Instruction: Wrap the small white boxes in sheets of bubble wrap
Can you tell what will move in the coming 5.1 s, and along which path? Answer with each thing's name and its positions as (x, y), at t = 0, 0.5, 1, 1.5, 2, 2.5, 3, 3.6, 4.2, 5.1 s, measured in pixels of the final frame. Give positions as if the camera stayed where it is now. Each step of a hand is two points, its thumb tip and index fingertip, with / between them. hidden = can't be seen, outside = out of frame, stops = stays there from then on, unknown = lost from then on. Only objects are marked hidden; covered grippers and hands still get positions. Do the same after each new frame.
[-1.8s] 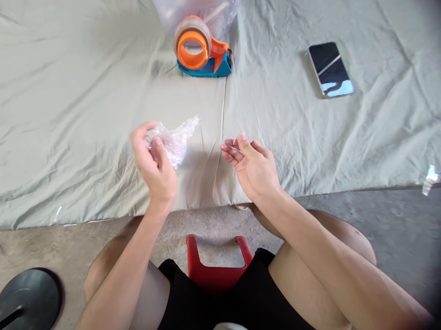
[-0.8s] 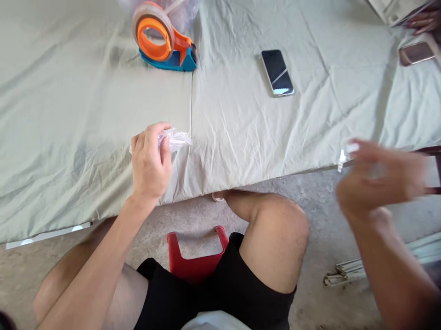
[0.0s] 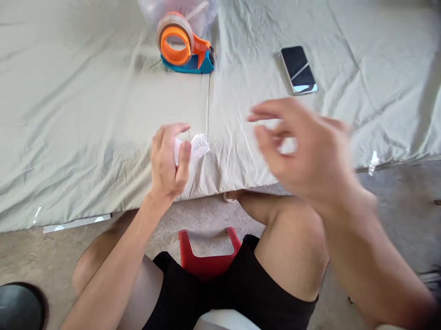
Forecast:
sheet of bubble wrap: (193, 147) (184, 149) (196, 149) (187, 162) (187, 140) (190, 148) (187, 144) stops
small white box with red label: hidden hidden (185, 138) (186, 135) (236, 100) stops
strip of clear tape: (287, 144) (310, 169) stops
left hand: (187, 138)/(192, 129) (181, 155)/(172, 129) (173, 133)/(171, 125) (177, 136)/(176, 136) (187, 156)/(176, 132) (188, 153)/(178, 128) (184, 149)/(178, 123) (178, 136)/(173, 116) (182, 140)/(177, 120) (174, 140)/(173, 119)
right hand: (260, 121)/(242, 115) (185, 159)/(181, 138) unknown

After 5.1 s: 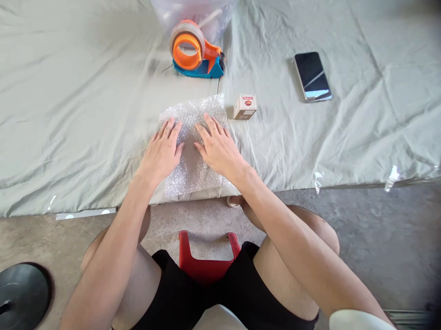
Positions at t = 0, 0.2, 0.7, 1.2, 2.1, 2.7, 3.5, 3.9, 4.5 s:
sheet of bubble wrap: (192, 148) (191, 149) (197, 150) (201, 148) (198, 151) (196, 151) (197, 154) stops
small white box with red label: (245, 106) (245, 106) (245, 107) (245, 108) (195, 126) (195, 126) (200, 132) stops
left hand: (180, 142)/(181, 122) (177, 144)/(179, 119) (188, 144)/(181, 122) (191, 147)/(182, 123) (190, 149)/(182, 122) (169, 137)/(170, 120) (168, 139)/(166, 123) (173, 135)/(170, 140) (185, 125)/(181, 134)
right hand: (198, 141)/(194, 124) (200, 141)/(197, 120) (210, 125)/(210, 96) (242, 115)/(243, 100) (199, 133)/(186, 115) (203, 121)/(193, 100) (209, 140)/(194, 121) (213, 128)/(214, 111) (206, 123)/(207, 121)

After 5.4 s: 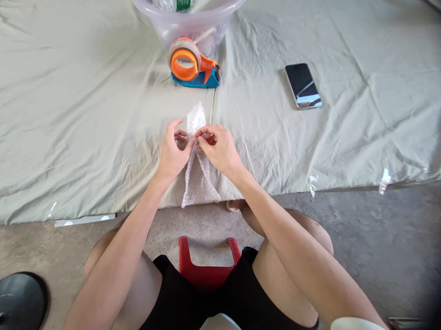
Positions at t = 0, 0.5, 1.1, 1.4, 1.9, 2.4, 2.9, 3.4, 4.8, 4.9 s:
sheet of bubble wrap: (198, 158) (197, 158) (199, 160) (201, 164) (198, 164) (199, 157) (197, 142) (197, 130) (194, 140) (192, 138)
left hand: (196, 139)/(187, 124) (205, 141)/(196, 139) (192, 140)/(193, 136) (189, 139)/(191, 147) (181, 157)/(195, 140) (189, 147)/(196, 143) (190, 147)/(194, 151) (194, 131)/(185, 130) (189, 137)/(195, 124) (190, 138)/(196, 130)
right hand: (200, 138)/(196, 141) (195, 141)/(198, 132) (201, 140)/(196, 135) (205, 139)/(195, 143) (215, 153)/(190, 141) (203, 147)/(192, 144) (195, 141)/(208, 150) (194, 134)/(203, 126) (192, 147)/(185, 129) (192, 145)/(183, 131)

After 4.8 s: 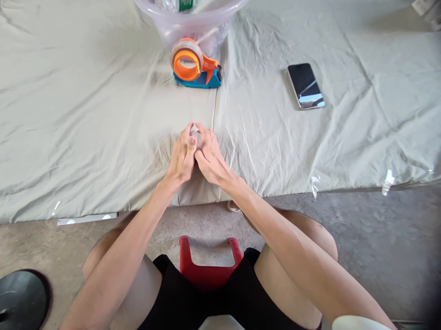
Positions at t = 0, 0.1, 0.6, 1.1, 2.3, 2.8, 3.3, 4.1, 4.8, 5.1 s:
sheet of bubble wrap: (196, 140) (194, 138) (193, 139) hidden (203, 142) stops
strip of clear tape: (315, 185) (315, 185) (315, 185) (315, 185) (315, 185) (317, 188) (326, 186) (349, 170) (336, 167) (304, 167)
left hand: (192, 137)/(197, 124) (192, 139)/(197, 130) (188, 135)/(191, 130) (210, 138)/(210, 122) (206, 145)/(206, 138) stops
right hand: (194, 147)/(187, 129) (194, 145)/(185, 131) (188, 134)/(187, 138) (191, 142)/(186, 138) (312, 197)/(317, 189) (323, 195)/(317, 196) (336, 187)/(339, 189) (358, 170)/(371, 174) (346, 165)/(354, 180) (318, 170)/(324, 177)

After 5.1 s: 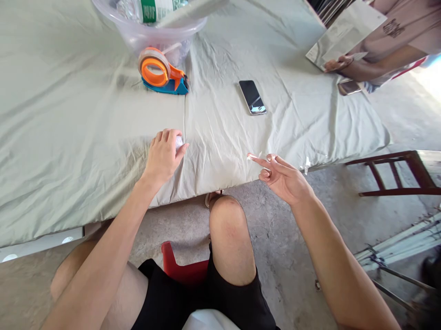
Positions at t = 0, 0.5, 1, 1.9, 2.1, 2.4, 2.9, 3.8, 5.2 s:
sheet of bubble wrap: (178, 142) (178, 142) (178, 142) (172, 138) (176, 141) (176, 139) (174, 138) (176, 135) (171, 135)
strip of clear tape: (256, 157) (270, 160) (265, 159) (259, 178) (244, 178) (234, 169) (216, 131) (211, 138) (176, 131)
left hand: (181, 146)/(181, 139) (181, 146)/(182, 138) (181, 146)/(181, 139) (179, 141)/(184, 135) (176, 142)/(181, 128) (176, 144)/(179, 128) (174, 139)/(179, 133) (182, 137)/(179, 143) (177, 130)/(174, 138)
right hand: (265, 158)/(270, 164) (275, 158)/(274, 170) (261, 186)/(264, 192) (278, 190)/(279, 192) (267, 191)/(268, 197) (256, 181)/(258, 190) (231, 138)/(228, 149) (216, 143)/(220, 152) (176, 134)/(175, 131)

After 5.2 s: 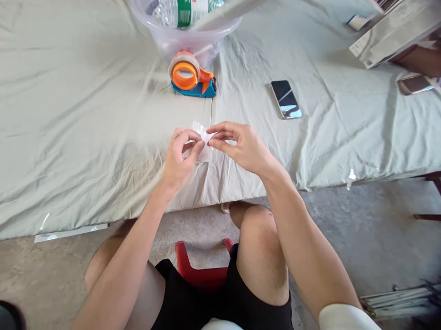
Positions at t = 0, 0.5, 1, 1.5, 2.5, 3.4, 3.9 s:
strip of clear tape: (207, 138) (201, 135) (196, 133) (198, 136) (196, 137) stops
left hand: (210, 139)/(203, 145) (196, 130)/(194, 140) (192, 136)/(194, 142) (191, 133)/(190, 145) (184, 133)/(185, 142) (183, 136)/(183, 143) (183, 138)/(183, 141)
right hand: (206, 141)/(205, 138) (201, 134)/(198, 140) (199, 134)/(193, 139) (199, 134)/(200, 137) (200, 131)/(204, 137) (202, 134)/(204, 139) (202, 138)/(204, 141)

